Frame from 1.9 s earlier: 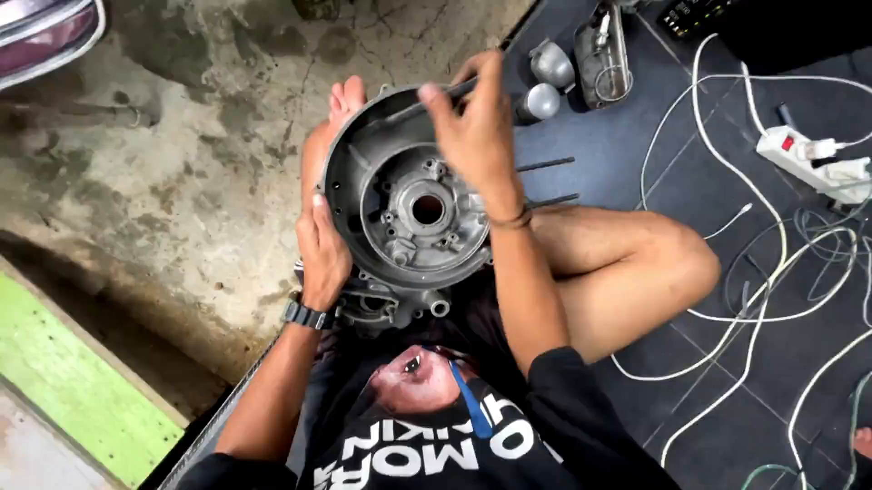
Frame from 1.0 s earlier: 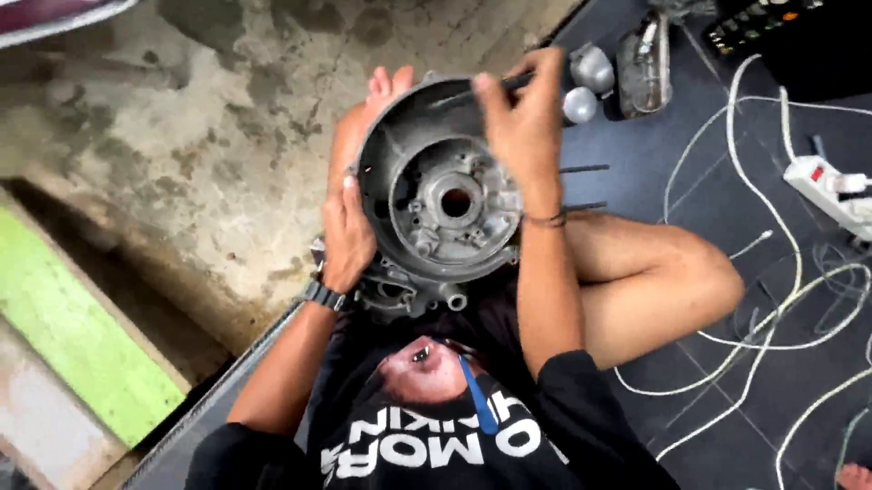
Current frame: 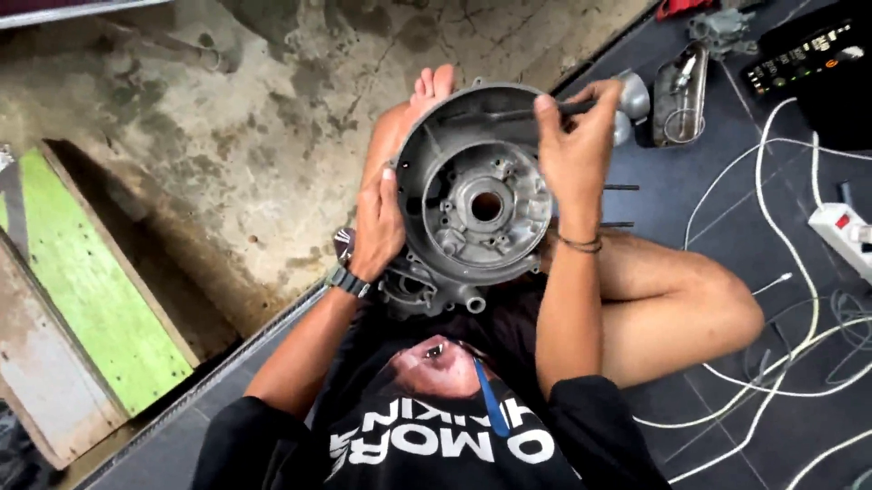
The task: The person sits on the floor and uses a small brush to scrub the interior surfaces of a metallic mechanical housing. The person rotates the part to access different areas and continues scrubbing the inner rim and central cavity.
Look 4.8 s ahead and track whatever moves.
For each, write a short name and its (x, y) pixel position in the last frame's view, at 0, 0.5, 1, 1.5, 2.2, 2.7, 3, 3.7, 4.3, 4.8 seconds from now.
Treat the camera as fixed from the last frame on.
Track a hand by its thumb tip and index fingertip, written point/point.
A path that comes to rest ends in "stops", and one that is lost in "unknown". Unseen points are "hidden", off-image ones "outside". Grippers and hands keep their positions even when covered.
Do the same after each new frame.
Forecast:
small black-handled wire brush: (529, 114) (507, 127) (493, 129) (493, 135) (480, 127) (486, 108) (480, 108) (495, 102) (467, 128) (485, 108)
left hand: (386, 168)/(393, 201) (389, 169)/(395, 201) (385, 166)/(399, 194) (386, 170)/(396, 202) (390, 169)/(398, 198) (390, 168)/(416, 185) (386, 169)/(410, 191) (386, 169)/(419, 172) (378, 170)/(409, 154) (379, 165)/(413, 145)
right hand: (538, 94)/(577, 97) (511, 105)/(546, 103) (503, 114)/(539, 120) (497, 115)/(538, 114) (481, 107)/(511, 87) (476, 84)/(525, 58) (473, 89)/(514, 66) (503, 81)/(542, 62) (460, 109)/(499, 81) (482, 89)/(524, 77)

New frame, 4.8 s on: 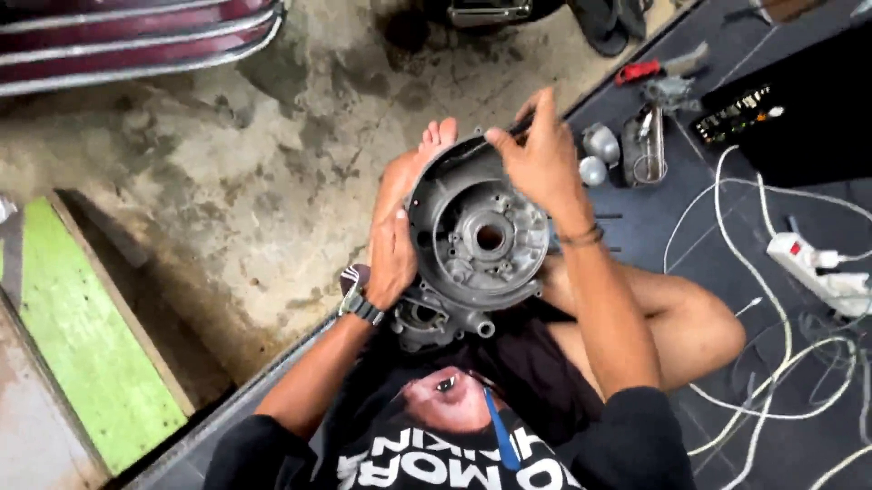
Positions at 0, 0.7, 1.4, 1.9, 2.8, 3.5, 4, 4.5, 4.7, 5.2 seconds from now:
small black-handled wire brush: (488, 146) (474, 158) (477, 164) (475, 151) (476, 169) (492, 149) (495, 140) (511, 128) (483, 155) (474, 163)
left hand: (397, 194)/(425, 178) (397, 191)/(420, 180) (401, 193)/(417, 187) (408, 201)/(422, 197) (408, 203)/(417, 202) (413, 205)/(416, 218) (408, 203)/(423, 177) (410, 205)/(433, 196) (408, 202)/(430, 190) (406, 203)/(427, 184)
right hand: (484, 130)/(521, 119) (465, 141)/(498, 125) (475, 151)/(509, 133) (469, 138)/(503, 123) (475, 153)/(509, 139) (492, 133)/(523, 124) (495, 125)/(528, 111) (510, 113)/(548, 106) (479, 139)/(512, 127) (469, 150)/(499, 131)

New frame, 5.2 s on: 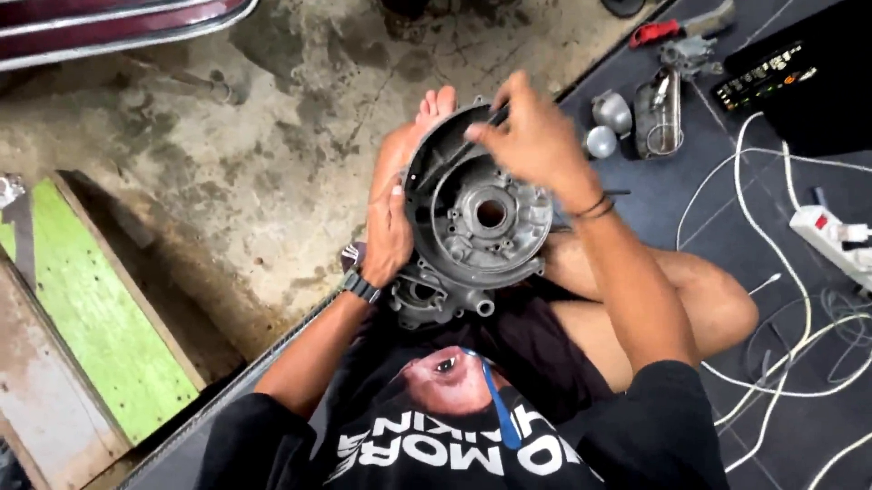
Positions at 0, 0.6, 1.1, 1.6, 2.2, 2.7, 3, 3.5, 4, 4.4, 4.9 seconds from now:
small black-handled wire brush: (470, 143) (496, 104) (502, 111) (489, 128) (474, 126) (458, 141) (473, 111) (459, 130) (456, 139) (484, 116) (479, 118)
right hand: (465, 129)/(496, 109) (498, 89)/(534, 74) (506, 95)/(543, 85) (491, 112)/(523, 96) (474, 107)/(509, 86) (451, 123)/(482, 101) (470, 95)/(500, 72) (453, 114)/(486, 93) (453, 126)/(484, 106) (483, 105)/(514, 91) (480, 109)/(509, 92)

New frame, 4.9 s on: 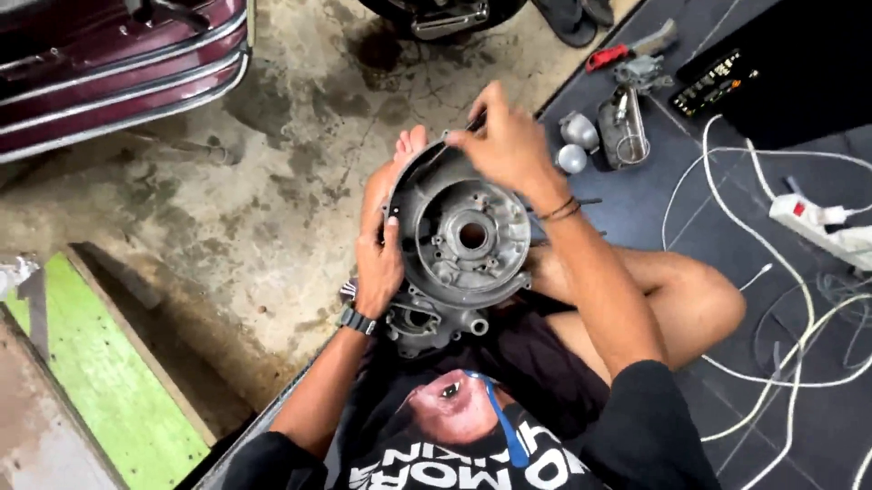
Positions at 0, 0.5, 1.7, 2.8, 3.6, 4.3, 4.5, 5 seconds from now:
small black-handled wire brush: (448, 148) (436, 157) (449, 157) (449, 156) (456, 158) (449, 165) (467, 148) (446, 167)
left hand: (389, 215)/(394, 195) (385, 217)/(391, 195) (386, 216)/(395, 194) (396, 176)/(404, 153) (387, 182)/(397, 161) (388, 179)/(396, 170) (391, 179)/(398, 169) (387, 173)/(396, 166)
right hand: (448, 140)/(472, 122) (431, 153)/(457, 130) (453, 148)/(479, 128) (444, 146)/(470, 136) (456, 149)/(480, 138) (438, 159)/(466, 148) (465, 141)/(491, 134) (439, 160)/(467, 148)

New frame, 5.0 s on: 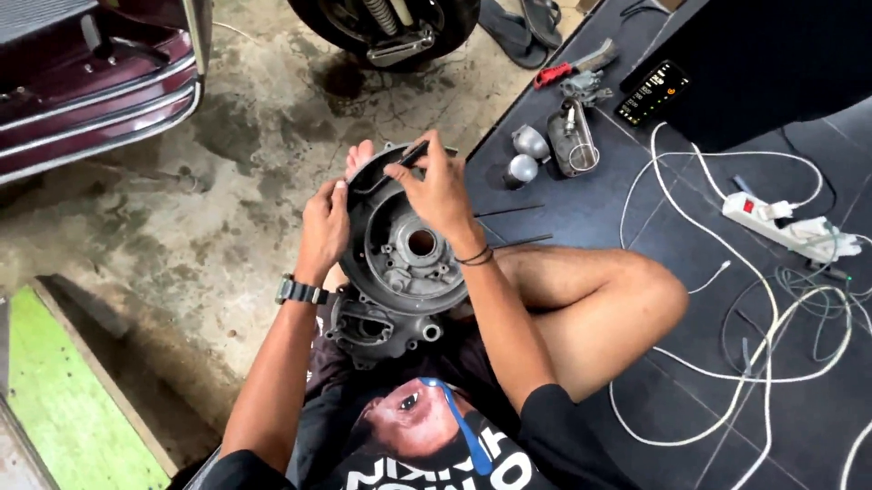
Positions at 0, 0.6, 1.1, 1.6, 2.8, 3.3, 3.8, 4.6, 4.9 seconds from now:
small black-handled wire brush: (390, 174) (405, 165) (412, 168) (429, 163) (436, 164) (426, 176) (456, 171) stops
left hand: (334, 183)/(346, 178) (338, 172)/(350, 160) (349, 164)/(352, 162) (354, 160)/(356, 164) (348, 148)/(363, 176) stops
right hand: (381, 168)/(410, 155) (405, 159)/(436, 144) (414, 163)/(436, 164) (441, 155)/(445, 162) (448, 155)/(454, 158) (441, 172)/(448, 167) (476, 172)/(481, 168) stops

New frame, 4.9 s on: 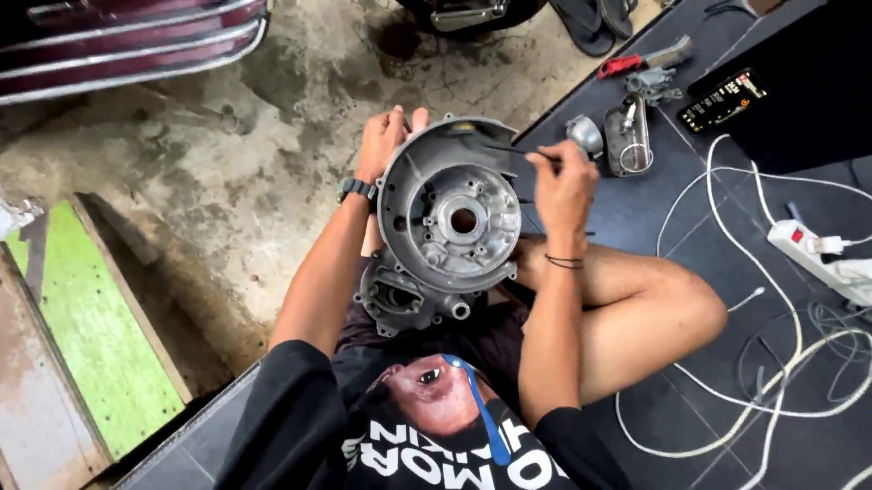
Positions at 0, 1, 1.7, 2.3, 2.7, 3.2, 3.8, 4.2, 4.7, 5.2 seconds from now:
small black-handled wire brush: (512, 150) (505, 149) (521, 152) (526, 157) (530, 156) (497, 154) (485, 156) (485, 153) (512, 148) (510, 150)
right hand: (527, 152)/(540, 152) (516, 153)/(532, 154) (535, 160)/(553, 162) (535, 165)/(552, 167) (543, 164)/(560, 167) (509, 159)/(527, 161) (496, 160)/(514, 158) (497, 160)/(514, 157) (529, 154)/(546, 156) (527, 157)/(543, 160)

